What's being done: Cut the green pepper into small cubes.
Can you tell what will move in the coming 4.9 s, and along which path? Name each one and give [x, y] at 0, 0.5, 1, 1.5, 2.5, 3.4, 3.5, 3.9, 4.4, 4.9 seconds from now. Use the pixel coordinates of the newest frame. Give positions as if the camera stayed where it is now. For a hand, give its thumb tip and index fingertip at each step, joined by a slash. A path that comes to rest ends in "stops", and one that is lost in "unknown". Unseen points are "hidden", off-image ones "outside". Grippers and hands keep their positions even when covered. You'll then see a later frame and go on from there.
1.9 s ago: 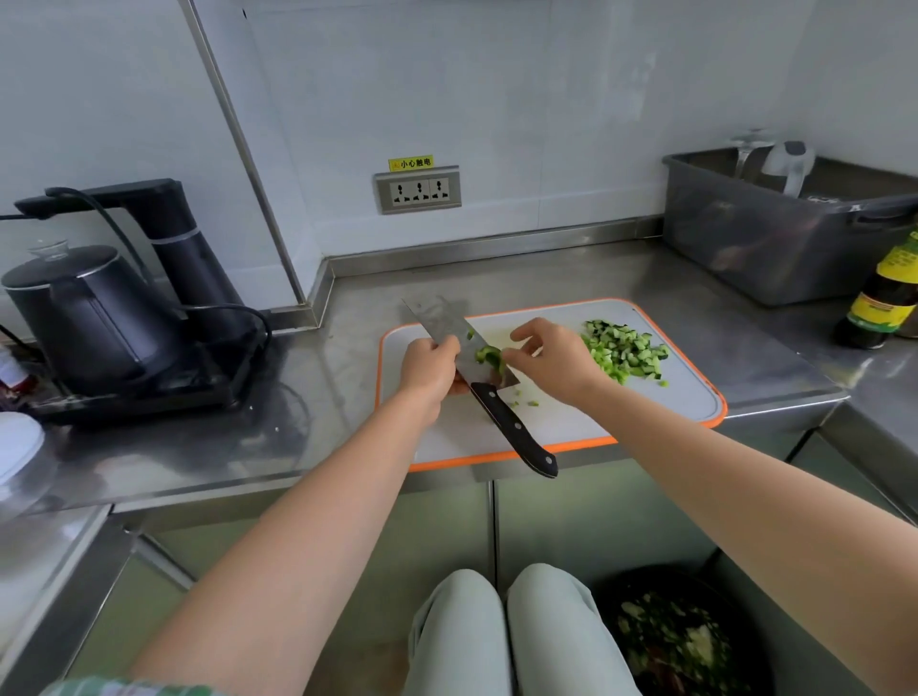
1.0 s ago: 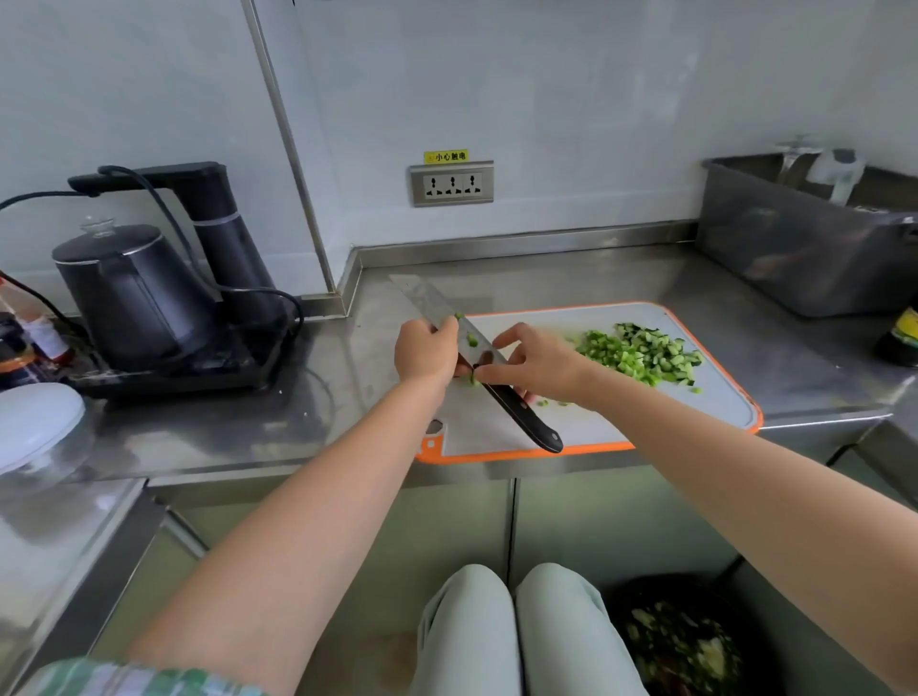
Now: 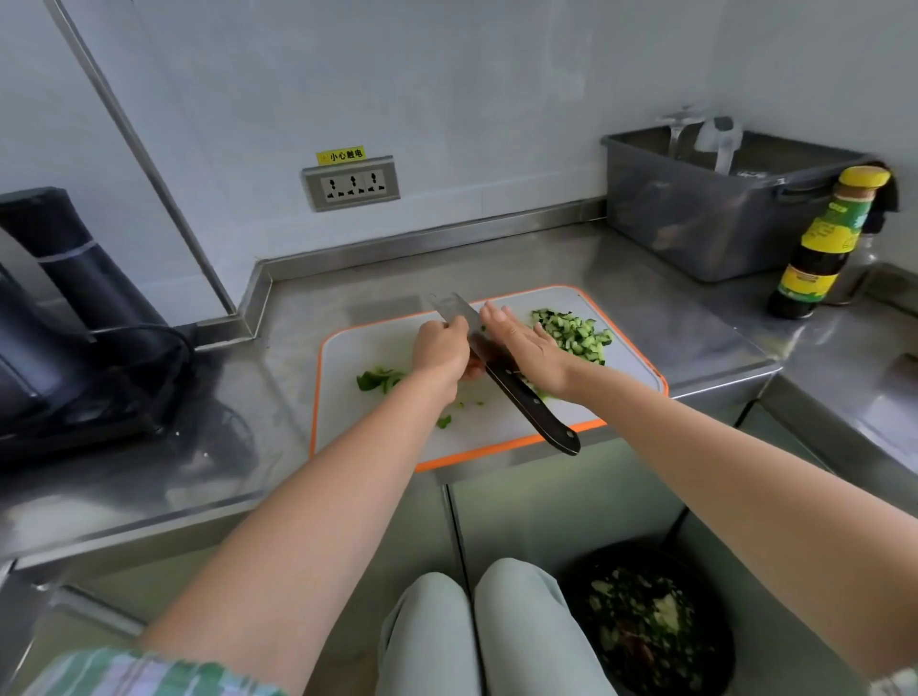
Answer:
cleaver with black handle: [480, 346] [454, 348] [452, 335] [488, 383] [476, 347] [428, 344] [428, 351] [423, 355] [417, 333] [410, 348]
bunch of green pepper strips: [380, 380] [380, 380] [385, 384] [390, 388] [394, 379] stops
left hand: [456, 325]/[469, 335] [415, 322]/[430, 336] [389, 334]/[405, 354] [386, 385]/[398, 384] [392, 382]/[392, 366] [411, 373]/[412, 366] [410, 373]/[412, 366] [409, 377]/[406, 376] [412, 377]/[407, 377] [408, 380]/[401, 384]
right hand: [494, 316]/[487, 306] [472, 315]/[478, 293] [466, 346]/[467, 364] [506, 397]/[508, 410] [501, 362]/[503, 372] [455, 353]/[465, 360] [455, 353]/[465, 362] [457, 364]/[462, 380] [443, 351]/[449, 351] [440, 365]/[442, 365]

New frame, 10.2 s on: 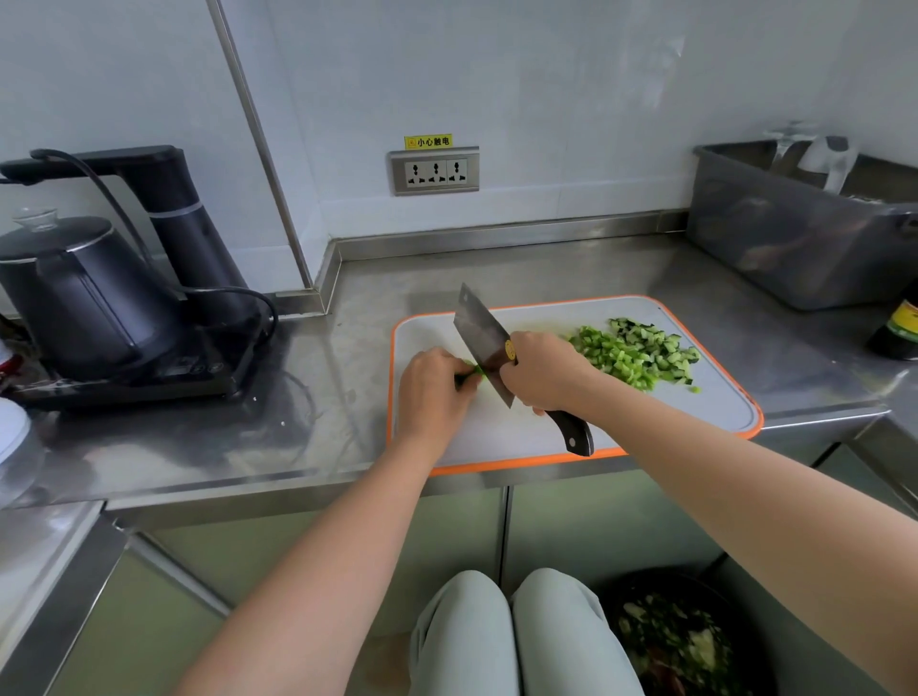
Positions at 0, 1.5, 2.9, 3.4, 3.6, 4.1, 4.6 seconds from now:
left hand: [474, 373]/[470, 384] [463, 382]/[464, 393] [459, 382]/[473, 370] [473, 391]/[475, 384] [471, 390]/[479, 375] [456, 391]/[448, 371] [459, 389]/[467, 388]

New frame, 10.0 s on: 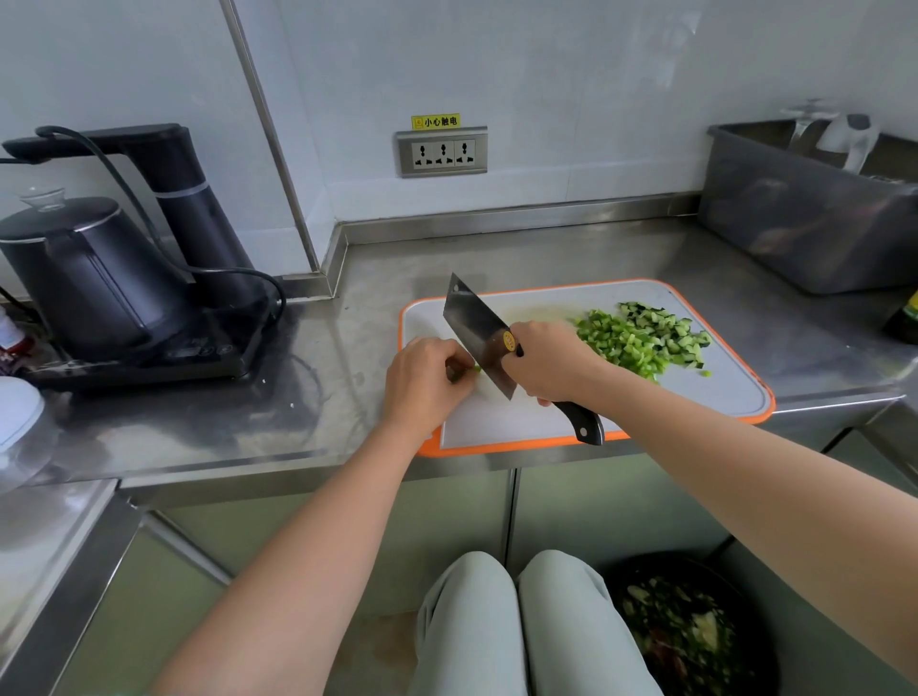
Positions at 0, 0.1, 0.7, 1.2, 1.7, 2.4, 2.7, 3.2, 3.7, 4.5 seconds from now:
cleaver with black handle: [486, 339] [491, 342] [486, 345] [483, 328] [472, 339] [481, 342] [525, 334] [495, 349] [494, 334] [497, 343]
bunch of green pepper strips: [469, 370] [472, 372] [466, 375] [461, 374] [458, 375] [451, 381] [477, 381] [483, 379] stops
left hand: [469, 371]/[471, 367] [468, 378]/[477, 371] [467, 381]/[477, 378] [469, 376]/[476, 374] [469, 381]/[476, 379] [443, 391]/[445, 372] [468, 382]/[470, 380] [481, 377]/[480, 376] [476, 382]/[477, 381] [479, 379]/[482, 371]
right hand: [519, 354]/[521, 359] [523, 358]/[526, 363] [516, 361]/[521, 368] [515, 347]/[517, 353] [504, 365]/[505, 367] [511, 364]/[508, 368] [554, 355]/[554, 361] [530, 367]/[532, 374] [525, 352]/[528, 361] [528, 363]/[530, 370]

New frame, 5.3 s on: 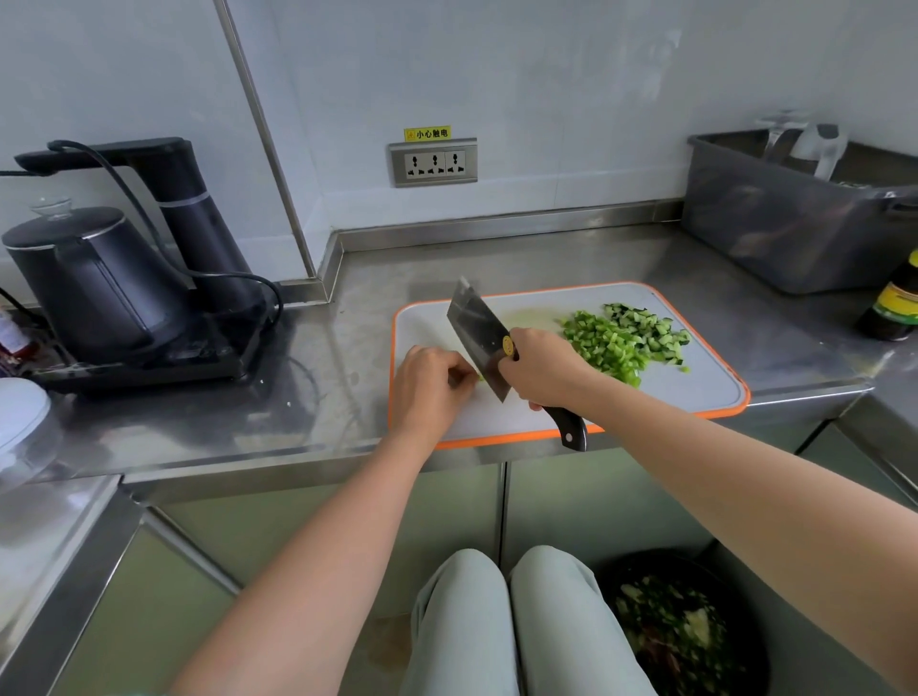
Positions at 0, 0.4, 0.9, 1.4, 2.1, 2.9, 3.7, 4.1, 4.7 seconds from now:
cleaver with black handle: [485, 340] [481, 346] [517, 333] [517, 336] [551, 342] [534, 352] [521, 322] [512, 327] [512, 325]
left hand: [467, 376]/[473, 378] [468, 378]/[472, 383] [480, 376]/[483, 377] [509, 371]/[512, 373] [457, 373]/[462, 370] [463, 376]/[464, 366] [519, 306]/[528, 335] [493, 325]/[505, 330] [497, 329]/[509, 339]
right hand: [515, 358]/[517, 362] [511, 366]/[512, 370] [547, 355]/[544, 356] [546, 362]/[544, 362] [576, 362]/[571, 369] [563, 373]/[562, 375] [526, 361]/[529, 343] [537, 335]/[513, 316] [535, 330]/[524, 306]

